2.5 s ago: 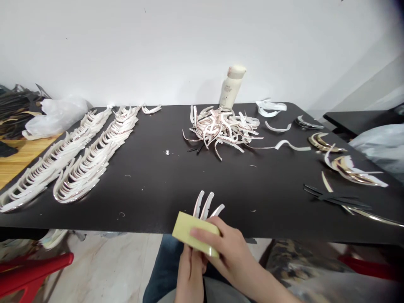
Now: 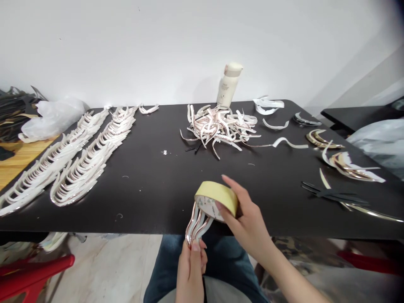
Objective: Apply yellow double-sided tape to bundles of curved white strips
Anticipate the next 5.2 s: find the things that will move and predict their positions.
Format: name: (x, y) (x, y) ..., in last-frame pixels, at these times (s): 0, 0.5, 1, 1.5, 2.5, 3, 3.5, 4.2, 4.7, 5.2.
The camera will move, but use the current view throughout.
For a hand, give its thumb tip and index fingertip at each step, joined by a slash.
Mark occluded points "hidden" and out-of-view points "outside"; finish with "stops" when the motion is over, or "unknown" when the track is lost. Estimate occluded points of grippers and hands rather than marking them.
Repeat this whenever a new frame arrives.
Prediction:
yellow tape roll: (216, 200) (230, 189) (219, 197) (215, 198) (214, 204) (209, 212) (201, 226) (213, 231) (207, 232) (210, 221)
bundle of three curved white strips: (198, 226) (200, 220) (198, 223) (198, 224) (197, 226) (195, 229) (203, 208) (204, 202) (206, 205) (204, 211)
right hand: (221, 204)/(222, 179) (231, 192)/(235, 172) (218, 207)/(224, 191) (212, 203)/(224, 200) (212, 209)/(230, 214) (207, 217)/(225, 223) (206, 234)/(214, 234) (208, 237)/(218, 238) (208, 241)/(213, 236) (212, 230)/(220, 225)

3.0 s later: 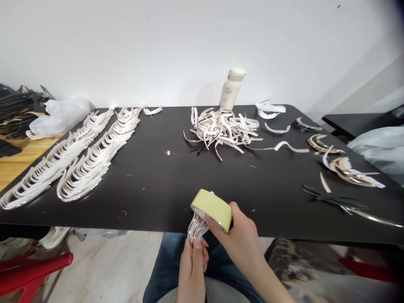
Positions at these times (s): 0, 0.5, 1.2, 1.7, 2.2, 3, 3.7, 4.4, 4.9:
yellow tape roll: (211, 210) (205, 223) (217, 227) (211, 229) (213, 218) (233, 196) (217, 192) (249, 186) (241, 164)
bundle of three curved white strips: (198, 227) (206, 207) (206, 201) (208, 204) (206, 210) (202, 220) (202, 221) (204, 226) (224, 282)
right hand: (209, 215)/(227, 222) (208, 231)/(216, 231) (211, 234)/(220, 235) (210, 238)/(216, 234) (215, 228)/(222, 223) (223, 201)/(238, 205) (218, 196)/(231, 199) (255, 177)/(256, 183) (221, 284)/(212, 263)

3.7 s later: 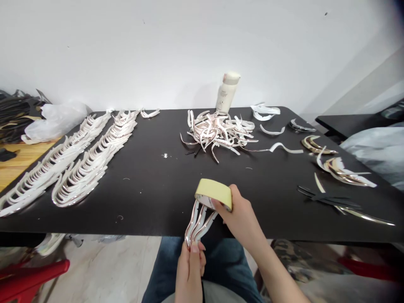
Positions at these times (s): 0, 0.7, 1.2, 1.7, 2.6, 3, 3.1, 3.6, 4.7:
yellow tape roll: (213, 195) (245, 189) (236, 166) stops
bundle of three curved white strips: (198, 225) (200, 230) (219, 288) (205, 290) (201, 234) (212, 241) (211, 236) (210, 230) (203, 227)
left hand: (194, 241)/(204, 250) (193, 248)/(203, 262) unknown
right hand: (215, 199)/(226, 202) (250, 179)/(251, 185) (216, 290)/(208, 268) outside (204, 264)/(199, 260) (212, 263)/(203, 265) (206, 259)/(195, 263) (204, 247)/(193, 251) (239, 168)/(248, 171)

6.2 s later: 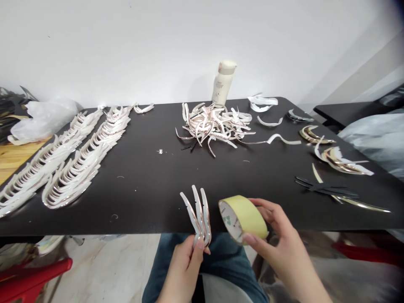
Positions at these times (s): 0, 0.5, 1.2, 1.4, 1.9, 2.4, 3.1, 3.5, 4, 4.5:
yellow tape roll: (243, 220) (232, 220) (201, 241) (203, 247) (208, 226) (203, 223) (202, 198) (199, 190) (199, 188) (207, 226)
bundle of three curved white strips: (199, 216) (196, 216) (197, 209) (197, 210) (197, 203) (197, 204) (202, 228) (201, 225) (201, 225) (197, 204)
left hand: (201, 237)/(207, 255) (202, 238)/(207, 255) (203, 245)/(206, 240) (205, 249)/(209, 247) (201, 245)/(208, 258) (204, 246)/(211, 261) (202, 248)/(212, 263) (203, 249)/(210, 264) (204, 249)/(211, 263) (203, 246)/(210, 260)
right hand: (237, 226)/(246, 204) (247, 242)/(242, 230) (211, 245)/(209, 236) (214, 241)/(212, 240) (214, 232)/(212, 228) (215, 221)/(209, 220) (214, 199)/(215, 200) (210, 192)/(212, 193) (209, 193)/(209, 194) (214, 222)/(210, 220)

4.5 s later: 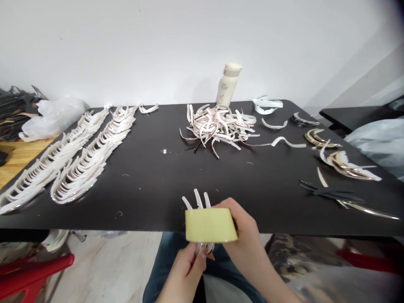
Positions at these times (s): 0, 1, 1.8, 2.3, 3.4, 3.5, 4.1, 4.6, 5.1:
yellow tape roll: (210, 226) (208, 234) (203, 214) (211, 194) (194, 185) (194, 185) (205, 219) (216, 237) (205, 222)
bundle of three curved white strips: (199, 204) (198, 206) (202, 233) (202, 225) (200, 221) (201, 221) (198, 201) (197, 205) (197, 202)
left hand: (206, 245)/(213, 260) (207, 244)/(209, 260) (206, 243)/(213, 257) (207, 245)/(214, 259) (207, 245)/(215, 258) (208, 246)/(216, 259) (206, 242)/(212, 256) (208, 241)/(200, 260) (207, 237)/(213, 251)
right hand: (217, 222)/(213, 219) (218, 233)/(214, 231) (215, 215)/(209, 209) (213, 199)/(216, 199) (205, 189)/(209, 188) (203, 188)/(209, 188) (215, 226)/(210, 216) (218, 233)/(222, 238) (216, 227)/(209, 218)

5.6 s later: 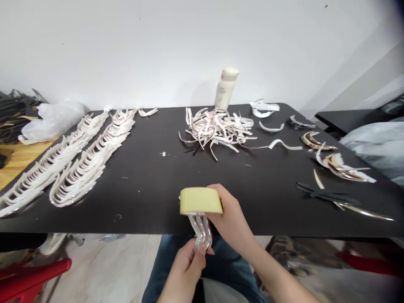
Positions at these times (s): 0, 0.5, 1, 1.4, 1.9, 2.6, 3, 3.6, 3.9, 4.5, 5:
yellow tape roll: (201, 201) (199, 183) (237, 175) (238, 180) (240, 175) (267, 167) stops
bundle of three curved white strips: (200, 227) (200, 222) (169, 189) (158, 122) (158, 106) (148, 110) stops
curved white strip with metallic edge: hidden hidden hidden hidden hidden hidden hidden (197, 117) (196, 102) (190, 170) (184, 191)
curved white strip with metallic edge: hidden hidden hidden hidden hidden hidden hidden (249, 105) (263, 83) (214, 176) (201, 184)
left hand: (206, 240)/(212, 254) (207, 240)/(213, 256) (164, 213)/(163, 221) (155, 130)/(154, 131) (155, 113)/(156, 111) (202, 130)/(201, 129) (206, 124)/(203, 125) (208, 103)/(209, 106) (203, 95)/(199, 101) (197, 168)/(194, 177) (189, 200)/(191, 204)
right hand: (209, 204)/(205, 198) (206, 187)/(205, 182) (236, 173)/(237, 178) (242, 184)/(237, 176) (245, 188)/(236, 175) (284, 154)/(290, 153) (211, 123)/(215, 125) (240, 86)/(239, 94) (254, 74)/(252, 84) (214, 143)/(209, 142) (218, 198)/(212, 198)

